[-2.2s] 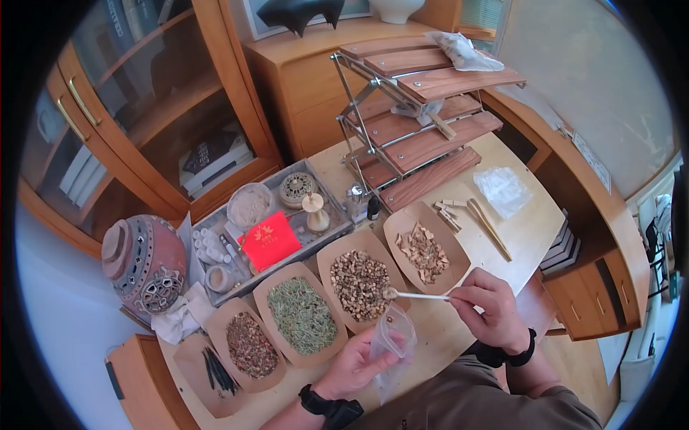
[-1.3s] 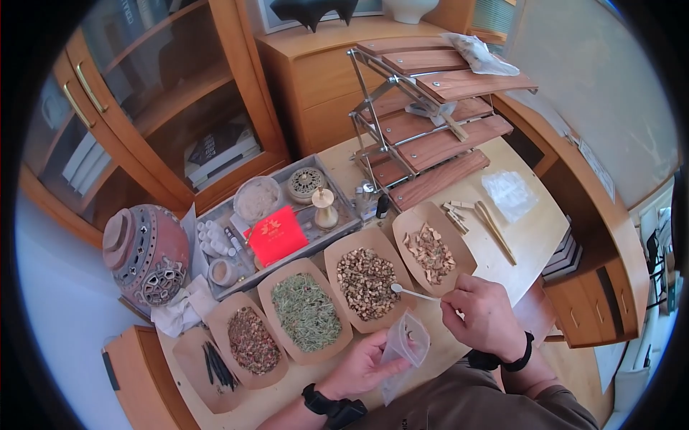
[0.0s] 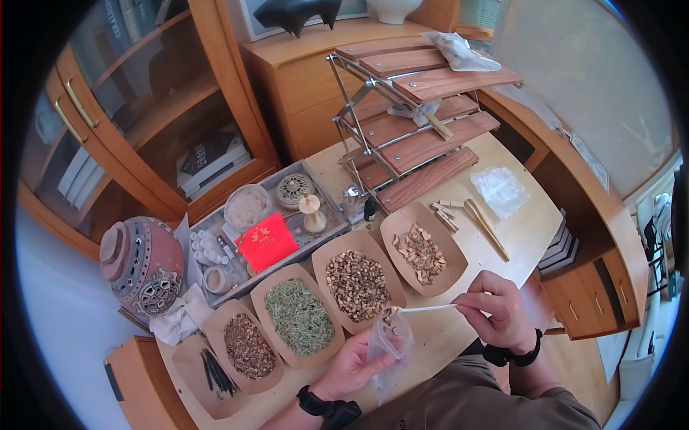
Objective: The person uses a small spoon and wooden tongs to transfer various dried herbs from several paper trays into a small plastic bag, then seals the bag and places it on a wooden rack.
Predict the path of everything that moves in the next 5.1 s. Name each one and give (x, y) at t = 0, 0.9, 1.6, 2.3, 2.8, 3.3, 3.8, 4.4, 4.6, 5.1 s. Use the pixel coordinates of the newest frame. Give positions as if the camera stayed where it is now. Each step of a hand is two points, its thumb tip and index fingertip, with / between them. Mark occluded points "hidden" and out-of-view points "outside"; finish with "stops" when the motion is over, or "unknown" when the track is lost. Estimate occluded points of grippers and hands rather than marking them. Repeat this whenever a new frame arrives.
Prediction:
small white long-handled spoon: (428, 309) (408, 304) (397, 286) (434, 319) (424, 297) (397, 286) (392, 278) (431, 311) (431, 309) (406, 283)
right hand: (461, 307)/(457, 302) (432, 314)/(437, 313) (420, 296)/(419, 292) (465, 315)/(463, 309) (451, 303)/(450, 297) (416, 291)/(419, 290) (416, 287)/(415, 283) (461, 309)/(459, 304) (464, 310)/(463, 305) (436, 291)/(434, 285)

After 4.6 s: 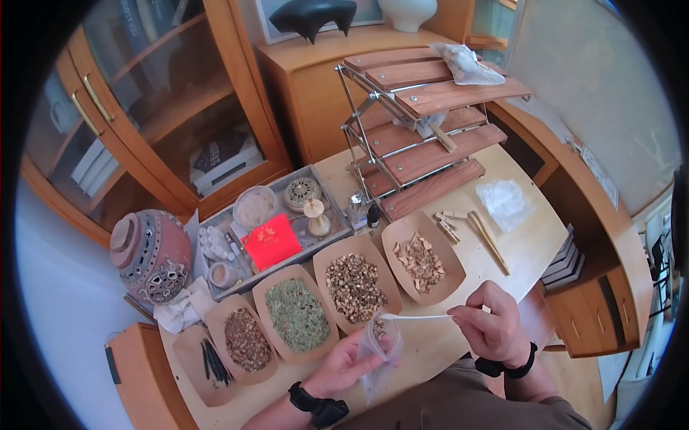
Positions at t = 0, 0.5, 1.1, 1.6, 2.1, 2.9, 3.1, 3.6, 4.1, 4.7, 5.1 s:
small white long-handled spoon: (423, 317) (401, 290) (393, 265) (378, 266) (386, 276) (398, 295) (415, 294) (396, 294) (396, 296) (399, 297) (414, 292)
left hand: (379, 360)/(389, 338) (385, 370)/(390, 338) (382, 364)/(386, 321) (382, 371)/(399, 338) (386, 372)/(395, 330) (389, 376)/(401, 354) (389, 376)/(402, 355) (390, 376)/(403, 354) (385, 373)/(400, 348) (375, 356)/(389, 325) (368, 347)/(386, 322)
right hand: (456, 321)/(454, 316) (430, 299)/(428, 294) (417, 275)/(415, 268) (401, 262)/(399, 258) (409, 277)/(407, 272) (420, 300)/(420, 296) (433, 300)/(433, 294) (413, 308)/(415, 295) (420, 310)/(419, 300) (422, 311)/(421, 301) (434, 309)/(435, 296)

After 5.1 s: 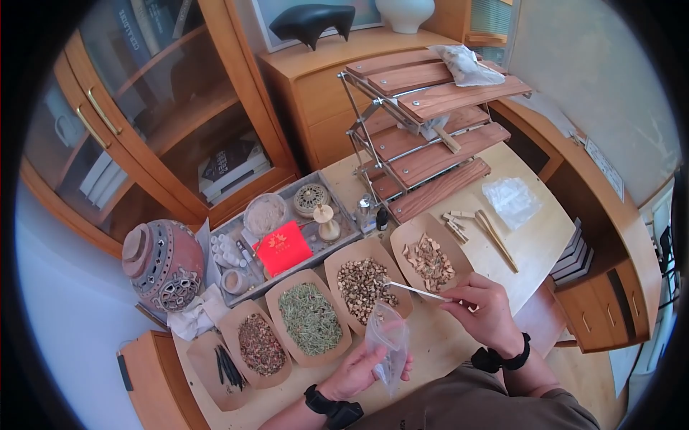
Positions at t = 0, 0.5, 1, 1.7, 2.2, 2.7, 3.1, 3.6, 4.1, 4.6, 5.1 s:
small white long-handled spoon: (424, 292) (423, 311) (426, 303) (400, 304) (407, 293) (428, 313) (430, 293) (403, 301) (395, 294) (418, 295) (427, 299)
small clear plastic zip bag: (388, 344) (387, 344) (399, 352) (395, 349) (392, 346) (387, 342) (395, 346) (404, 352) (397, 346) (388, 340) (390, 340)
left hand: (380, 347)/(398, 323) (379, 346)/(399, 324) (392, 361)/(409, 341) unknown
right hand: (444, 308)/(444, 296) (462, 316)/(462, 306) (459, 314)/(461, 305) (419, 317)/(420, 308) (428, 310)/(429, 300) (461, 322)/(464, 310) (463, 310)/(467, 299) (428, 313)/(428, 305) (418, 306)/(419, 298) (450, 312)/(450, 297) (466, 315)/(468, 302)

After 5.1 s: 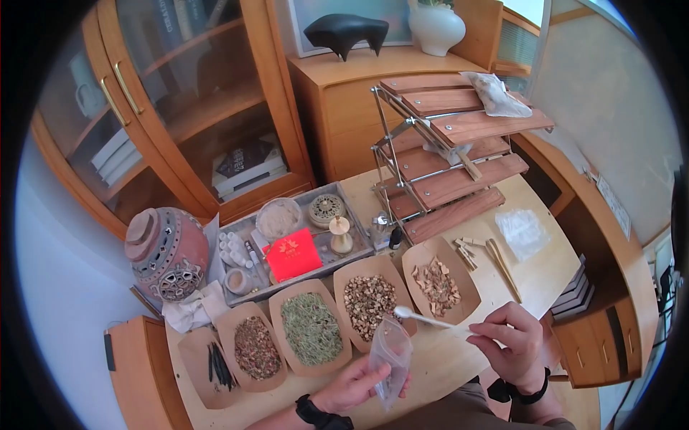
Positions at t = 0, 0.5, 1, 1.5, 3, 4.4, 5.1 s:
small white long-handled spoon: (435, 321) (417, 323) (406, 312) (432, 313) (402, 312) (434, 331) (414, 315)
small clear plastic zip bag: (391, 358) (402, 366) (396, 362) (390, 356) (398, 365) (391, 358) (403, 369)
left hand: (383, 366)/(404, 359) (394, 380)/(412, 365) (390, 375)/(407, 362) (383, 367)/(403, 361) (394, 377)/(410, 366) (385, 367)/(404, 360) (397, 383)/(412, 366)
right hand: (471, 340)/(475, 328) (439, 337)/(440, 329) (424, 327)/(426, 317) (456, 332)/(459, 321) (420, 326)/(421, 316) (469, 344)/(473, 333) (436, 328)/(437, 319)

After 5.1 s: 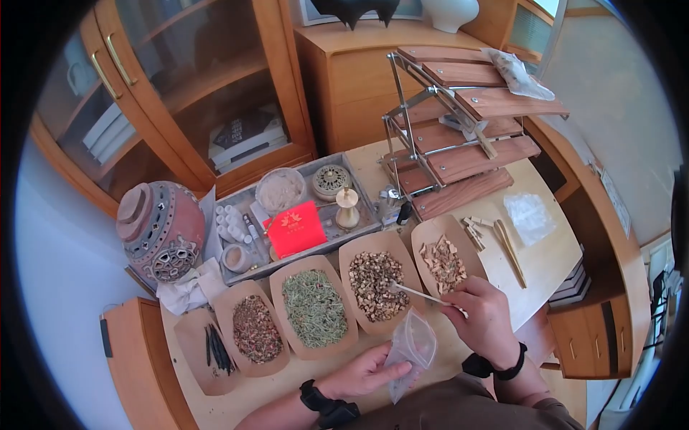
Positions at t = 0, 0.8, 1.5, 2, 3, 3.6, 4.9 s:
small white long-handled spoon: (423, 296) (421, 287) (441, 312) (440, 301) (413, 292) (428, 287) (418, 304)
small clear plastic zip bag: (410, 352) (397, 343) (405, 348) (411, 352) (407, 350) (397, 342) (408, 353)
left hand: (405, 366)/(418, 348) (396, 355)/(410, 345) unknown
right hand: (446, 310)/(447, 301) (441, 301)/(442, 291) (478, 324)/(482, 314) (468, 319)/(473, 308) (431, 307)/(432, 297) (449, 303)/(451, 292) (442, 317)/(444, 309)

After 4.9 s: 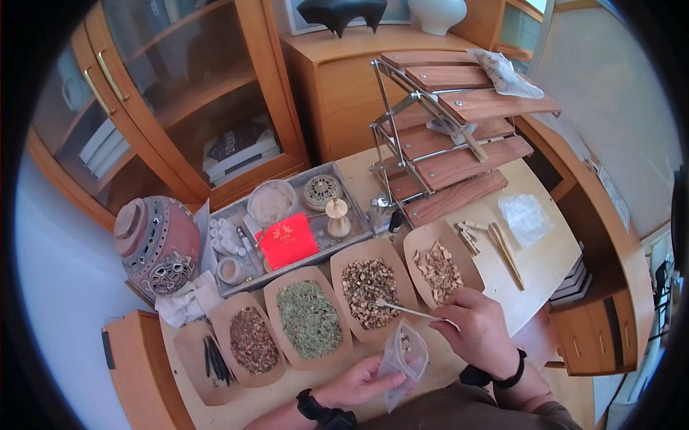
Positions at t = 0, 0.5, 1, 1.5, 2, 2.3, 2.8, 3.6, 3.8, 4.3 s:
small white long-handled spoon: (411, 312) (402, 297) (429, 298) (439, 304) (413, 308) (397, 301) (405, 296) (433, 320) (439, 302) (416, 309)
small clear plastic zip bag: (404, 361) (395, 355) (391, 347) (391, 347) (403, 356) (402, 355) (396, 353) (389, 347) (390, 349) hidden
left hand: (399, 377)/(415, 356) (392, 366)/(409, 361) (388, 360)/(405, 353) (387, 360)/(404, 354) (397, 373)/(411, 358) (397, 372)/(412, 360) (393, 368)/(408, 361) (385, 358)/(403, 354) (387, 360)/(404, 354) unknown
right hand: (436, 324)/(438, 316) (425, 311)/(424, 301) (455, 316)/(456, 303) (471, 325)/(477, 314) (440, 323)/(443, 314) (421, 315)/(421, 306) (426, 309)/(426, 299) (472, 329)/(477, 320) (472, 322)/(479, 311) (440, 324)/(442, 316)

